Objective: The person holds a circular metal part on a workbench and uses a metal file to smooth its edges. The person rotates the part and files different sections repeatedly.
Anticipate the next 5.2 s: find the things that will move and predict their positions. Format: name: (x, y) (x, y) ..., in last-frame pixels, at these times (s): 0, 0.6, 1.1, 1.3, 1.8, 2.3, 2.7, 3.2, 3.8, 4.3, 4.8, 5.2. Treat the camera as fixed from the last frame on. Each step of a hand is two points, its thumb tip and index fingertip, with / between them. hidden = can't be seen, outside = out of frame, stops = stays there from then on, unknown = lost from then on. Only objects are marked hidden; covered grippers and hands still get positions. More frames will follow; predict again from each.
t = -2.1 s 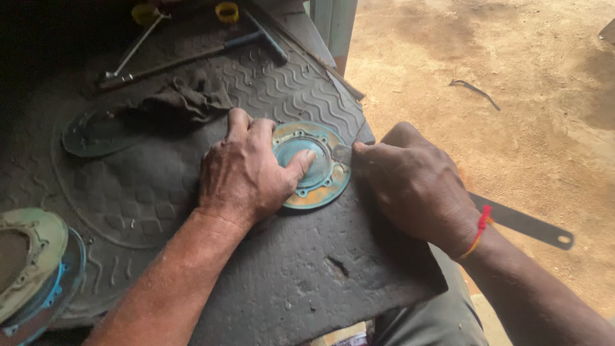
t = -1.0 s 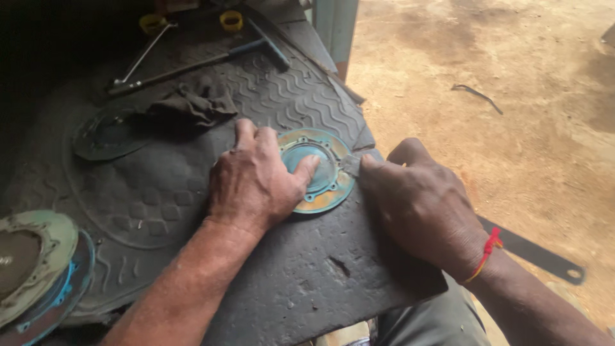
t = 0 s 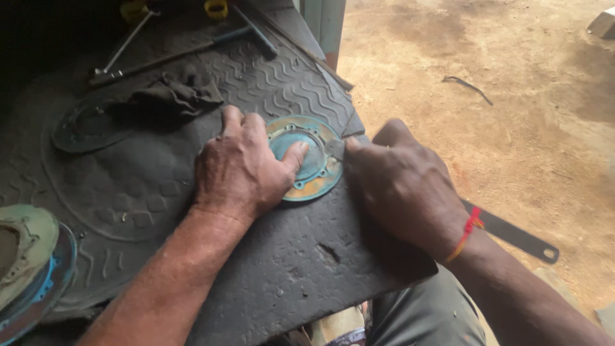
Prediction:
long flat metal blade (file): (471, 211) (478, 221) (478, 224) (468, 218) (471, 220) (474, 218) (474, 214) (472, 222) (468, 203) (469, 205) (471, 208) (474, 208)
right hand: (361, 167)/(353, 159) (364, 174)/(354, 159) (366, 178)/(352, 156) (360, 172)/(349, 158) (362, 176)/(352, 163) (363, 177)/(350, 160) (364, 179)/(352, 169) (363, 163)/(351, 151) (358, 168)/(344, 155) (363, 158)/(350, 144) (356, 172)/(346, 160) (360, 171)/(348, 167)

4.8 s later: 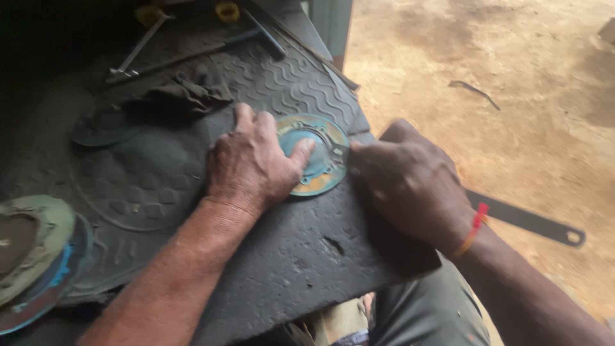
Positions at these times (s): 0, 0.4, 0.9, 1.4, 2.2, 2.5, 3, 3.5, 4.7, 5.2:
long flat metal blade (file): (475, 201) (477, 201) (477, 201) (470, 223) (378, 139) (385, 147) (397, 158) (444, 239) (461, 240) (457, 259)
left hand: (311, 142)/(264, 125) (309, 140)/(264, 124) (308, 142)/(265, 127) (308, 149)/(270, 126) (341, 163)/(334, 147) (337, 160)/(335, 142) (339, 164)/(334, 154) (338, 162)/(331, 152) (329, 161)/(321, 143) (327, 158)/(317, 146)
right hand: (360, 165)/(350, 153) (364, 164)/(353, 160) (360, 172)/(347, 163) (378, 155)/(365, 129) (380, 150)/(378, 124) (386, 159)/(383, 130) (395, 164)/(393, 137) (439, 191)/(435, 181) (398, 197)/(369, 168) (392, 202)/(368, 171)

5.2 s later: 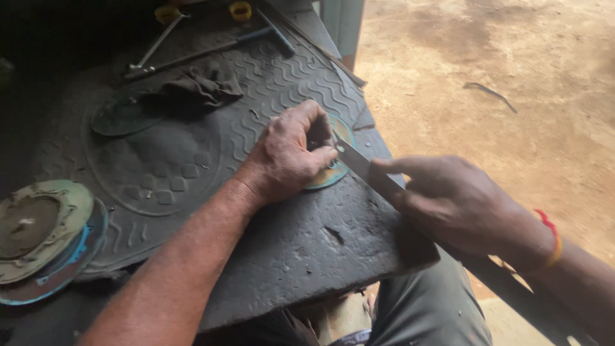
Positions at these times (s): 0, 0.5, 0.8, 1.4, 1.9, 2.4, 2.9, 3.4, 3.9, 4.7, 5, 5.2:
long flat metal blade (file): (456, 250) (454, 261) (458, 261) (458, 265) (454, 227) (435, 180) (431, 175) (429, 176) (436, 179) (445, 174) (445, 171) (471, 169)
left hand: (331, 150)/(321, 139) (329, 149)/(317, 138) (330, 149)/(319, 137) (324, 144)/(314, 134) (284, 108)/(286, 87) (271, 109)/(269, 100) (327, 155)/(324, 133) (318, 100)/(315, 108) (295, 132)/(300, 118) (282, 106)/(284, 103) (322, 145)/(307, 121) (277, 113)/(272, 103)
right hand: (394, 193)/(371, 164) (391, 196)/(371, 168) (398, 201)/(378, 170) (397, 209)/(371, 178) (436, 183)/(424, 142) (443, 164)/(446, 119) (433, 170)/(447, 127) (432, 173)/(442, 130) (439, 180)/(452, 140) (446, 189)/(459, 145) (440, 191)/(460, 139) (445, 192)/(464, 144)

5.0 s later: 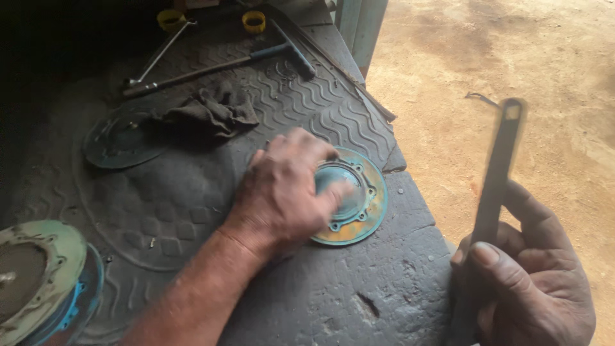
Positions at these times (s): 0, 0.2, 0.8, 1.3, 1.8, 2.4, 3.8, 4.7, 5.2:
long flat metal blade (file): (486, 226) (523, 231) (476, 259) (498, 298) (497, 280) (478, 255) (466, 236) (468, 238) (472, 245)
left hand: (346, 186)/(329, 155) (296, 145)/(289, 132) (314, 186)/(315, 146) (321, 227)/(328, 148) (351, 239)/(332, 152) (356, 237)/(341, 149) stops
right hand: (483, 252)/(503, 189) (491, 255)/(512, 199) (541, 248)/(561, 209) (499, 267)/(499, 241) (415, 246)/(411, 222) (389, 238)/(393, 219) (379, 203)/(380, 204) (378, 204)/(379, 205) (377, 210)/(379, 209)

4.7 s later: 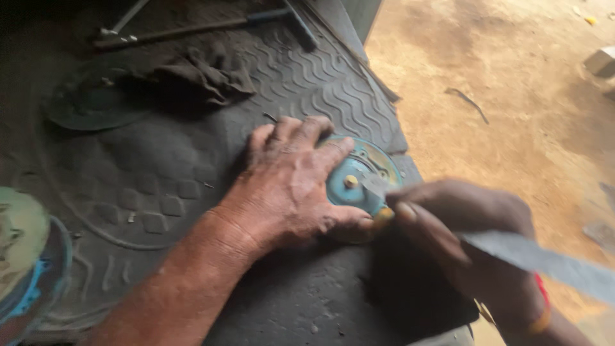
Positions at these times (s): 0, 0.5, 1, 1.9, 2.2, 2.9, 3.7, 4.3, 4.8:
long flat metal blade (file): (495, 243) (499, 250) (489, 229) (493, 223) (495, 214) (494, 233) (502, 215) (519, 188) (505, 214)
left hand: (365, 229)/(345, 141) (366, 232)/(346, 140) (366, 233)/(348, 140) (367, 234)/(346, 138) (362, 236)/(346, 144) (366, 231)/(348, 140) (366, 233)/(349, 140) (374, 168)/(359, 169) (388, 212)/(374, 147)
right hand: (396, 201)/(395, 202) (396, 208)/(396, 206) (386, 197)/(384, 191) (400, 186)/(393, 184) (399, 189)/(392, 187) (390, 189)/(385, 187) (400, 186)/(396, 183) (417, 231)/(407, 210) (417, 197)/(412, 183)

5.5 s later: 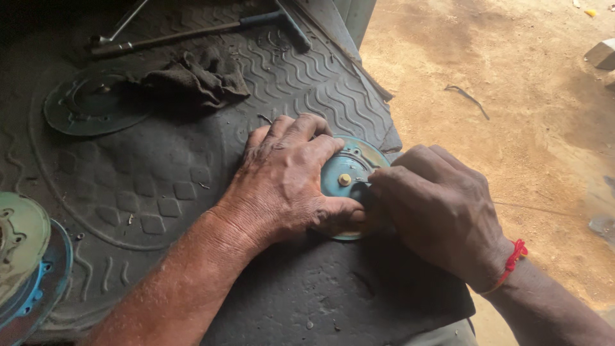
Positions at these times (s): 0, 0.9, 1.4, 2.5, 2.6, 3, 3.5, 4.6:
long flat metal blade (file): (496, 203) (482, 196) (477, 182) (499, 185) (492, 177) (467, 150) (522, 201) (469, 168)
left hand: (360, 222)/(340, 144) (361, 217)/(341, 144) (360, 218)/(343, 142) (353, 224)/(337, 136) (352, 227)/(336, 137) (350, 224)/(334, 136) (348, 228)/(337, 136) (348, 230)/(330, 108)
right hand: (374, 194)/(375, 183) (367, 177)/(371, 174) (365, 171)/(365, 168) (389, 192)/(378, 176) (378, 185)/(362, 168) (357, 167)/(351, 167) (409, 202)/(403, 195) (355, 167)/(351, 162)

